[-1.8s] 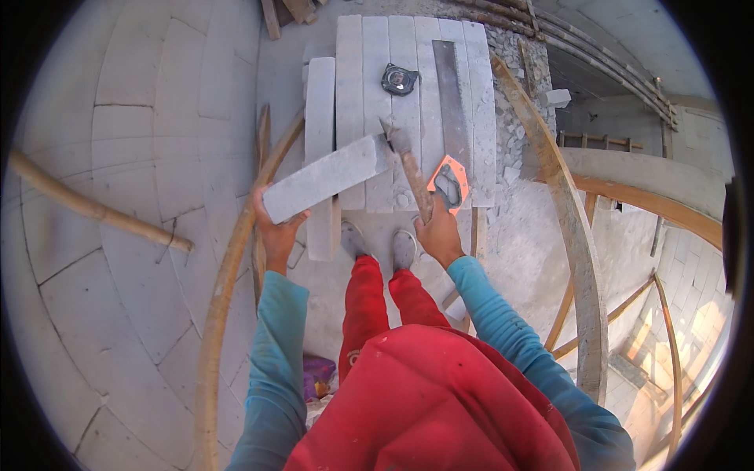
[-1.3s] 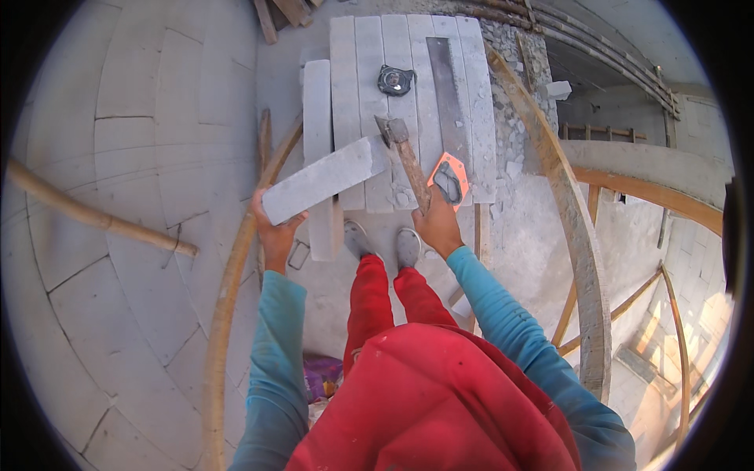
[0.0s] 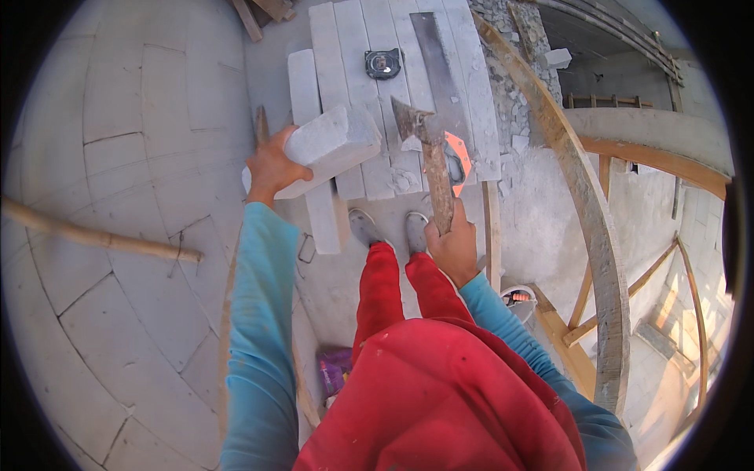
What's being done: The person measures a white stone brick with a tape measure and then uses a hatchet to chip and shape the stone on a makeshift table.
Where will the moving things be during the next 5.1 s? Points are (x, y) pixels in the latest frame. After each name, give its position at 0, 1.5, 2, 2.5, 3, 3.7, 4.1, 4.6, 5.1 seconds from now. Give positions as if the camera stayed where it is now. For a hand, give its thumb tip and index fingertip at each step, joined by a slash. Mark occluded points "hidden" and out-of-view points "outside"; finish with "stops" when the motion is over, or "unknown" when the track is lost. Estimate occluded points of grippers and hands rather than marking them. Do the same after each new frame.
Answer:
white stone brick: (318, 150) (341, 197) (343, 191) (327, 172) (340, 175) (346, 176) (326, 188) (325, 192) (332, 188)
wooden-handled hatchet: (434, 161) (425, 198) (431, 203) (452, 193) (445, 182) (452, 200) (487, 212) (464, 219) (352, 176)
left hand: (307, 178)/(298, 134) (344, 239)/(341, 216) (345, 235)/(340, 211) (326, 192)/(292, 170) (363, 169)/(316, 185) (366, 172)/(308, 161) (339, 205)/(352, 158) (324, 206)/(355, 186) (292, 163)/(278, 164)
right hand: (431, 221)/(443, 200) (430, 243)/(442, 224) (430, 255)/(441, 237) (448, 249)/(458, 236) (442, 246)/(454, 230) (454, 268)/(460, 256) (469, 276)/(482, 270) (450, 282)/(462, 271) (377, 241)/(385, 214)

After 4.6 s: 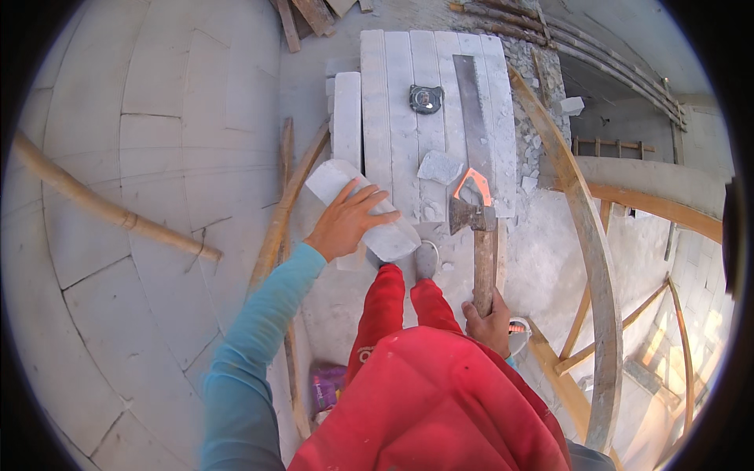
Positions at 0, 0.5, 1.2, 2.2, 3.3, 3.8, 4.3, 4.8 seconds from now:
wooden-handled hatchet: (483, 250) (398, 201) (359, 149) (392, 155) (375, 180) (362, 162) (376, 153) (398, 178)
left hand: (358, 226)/(392, 210) (331, 181)/(312, 178) (336, 184)/(326, 181) (337, 185)/(331, 179) (337, 180)/(333, 176) stops
right hand: (466, 304)/(477, 296) (415, 262)/(424, 239) (373, 222)/(384, 196) (387, 229)/(405, 206) (396, 226)/(408, 207) (380, 211)/(394, 193) (385, 226)/(403, 207) (403, 255)/(418, 233)

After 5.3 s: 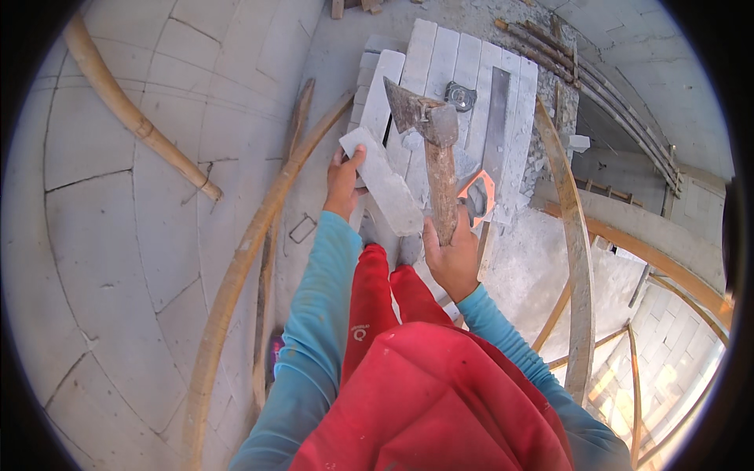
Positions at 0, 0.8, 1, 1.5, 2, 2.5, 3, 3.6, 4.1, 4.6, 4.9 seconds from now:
wooden-handled hatchet: (438, 159) (442, 167) (434, 193) (427, 199) (421, 199) (419, 192) (433, 225) (436, 223) (446, 238) (459, 244) (442, 224)
right hand: (425, 224)/(442, 209) (432, 233)/(446, 222) (431, 247)/(444, 238) (429, 247)/(443, 237) (427, 245)/(440, 238) (431, 239)/(442, 231) (436, 272)/(447, 265) (437, 275)/(448, 267) (440, 290)/(453, 281) (446, 292)/(456, 286) (444, 270)/(454, 265)

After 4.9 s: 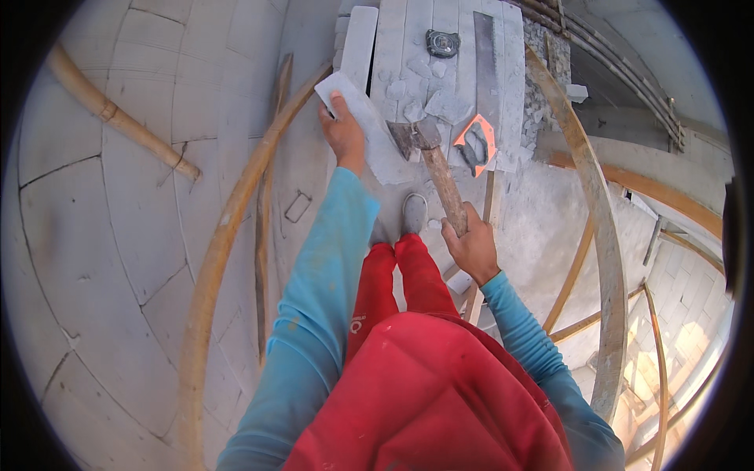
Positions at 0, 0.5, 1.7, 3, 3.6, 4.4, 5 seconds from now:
white stone brick: (368, 130) (361, 132) (356, 138) (376, 91) (383, 107) stops
wooden-handled hatchet: (435, 168) (424, 156) (456, 196) (465, 145) (465, 156) (504, 143) (537, 115)
left hand: (334, 91)/(327, 95) (328, 94)/(324, 97) (351, 119)/(308, 115) (373, 99)/(349, 84) (381, 120)/(354, 104) (377, 118)/(351, 102) (382, 124)/(353, 107)
right hand: (445, 221)/(455, 214) (435, 216)/(446, 203) (454, 247)/(463, 237) (457, 210)/(467, 189) (462, 216)/(477, 194) (470, 215)/(486, 195) (475, 198)/(494, 179)

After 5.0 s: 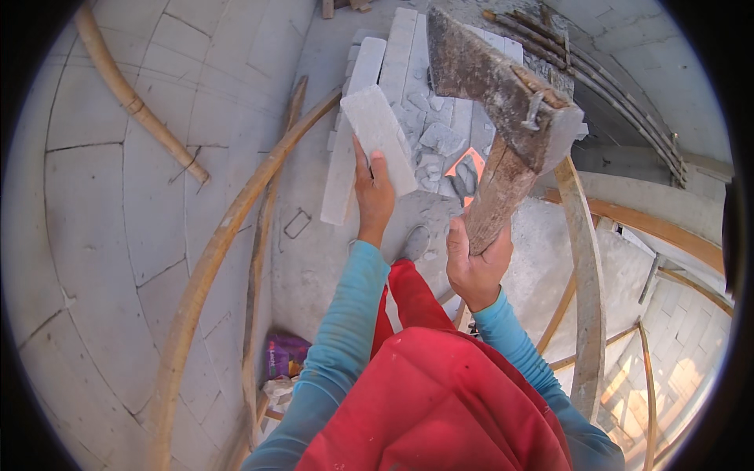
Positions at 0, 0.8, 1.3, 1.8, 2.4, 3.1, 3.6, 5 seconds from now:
white stone brick: (379, 139) (384, 142) (386, 138) (387, 142) (382, 155) (380, 165) (369, 151) (366, 112)
wooden-handled hatchet: (512, 147) (434, 163) (420, 129) (417, 110) (408, 101) (414, 151) (367, 193) (430, 153)
left hand: (376, 151)/(355, 134) (381, 151)/(360, 134) (386, 153)/(364, 137) (389, 162)/(368, 144) (385, 181)/(369, 162) (339, 145)/(379, 154) (319, 178)/(350, 164) (368, 132)/(356, 128)
right hand: (449, 222)/(469, 205) (432, 221)/(446, 207) (423, 188)/(440, 172) (419, 168)/(439, 155) (415, 167)/(432, 154) (413, 212)/(428, 201) (375, 242)/(393, 228) (428, 205)/(440, 199)

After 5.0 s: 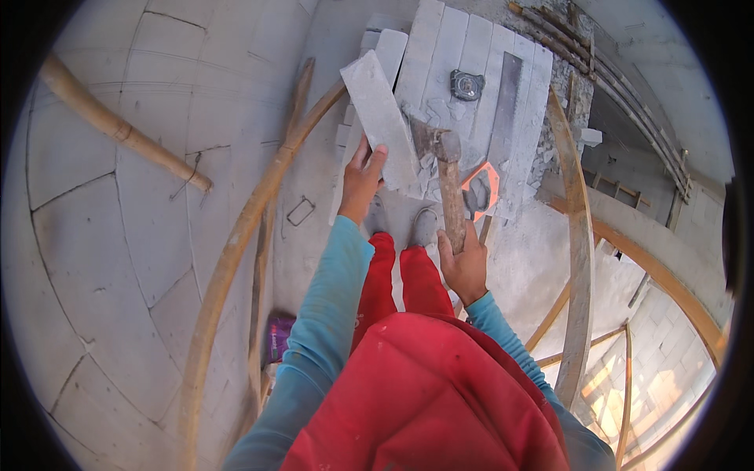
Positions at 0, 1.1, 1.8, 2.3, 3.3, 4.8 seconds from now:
wooden-handled hatchet: (448, 179) (485, 163) (425, 154) (423, 136) (404, 92) (396, 67)
right hand: (441, 234)/(453, 228) (447, 225)/(462, 219) (426, 207)/(438, 199) (427, 194)/(440, 184) (411, 148)/(427, 142) (402, 115)/(423, 105)

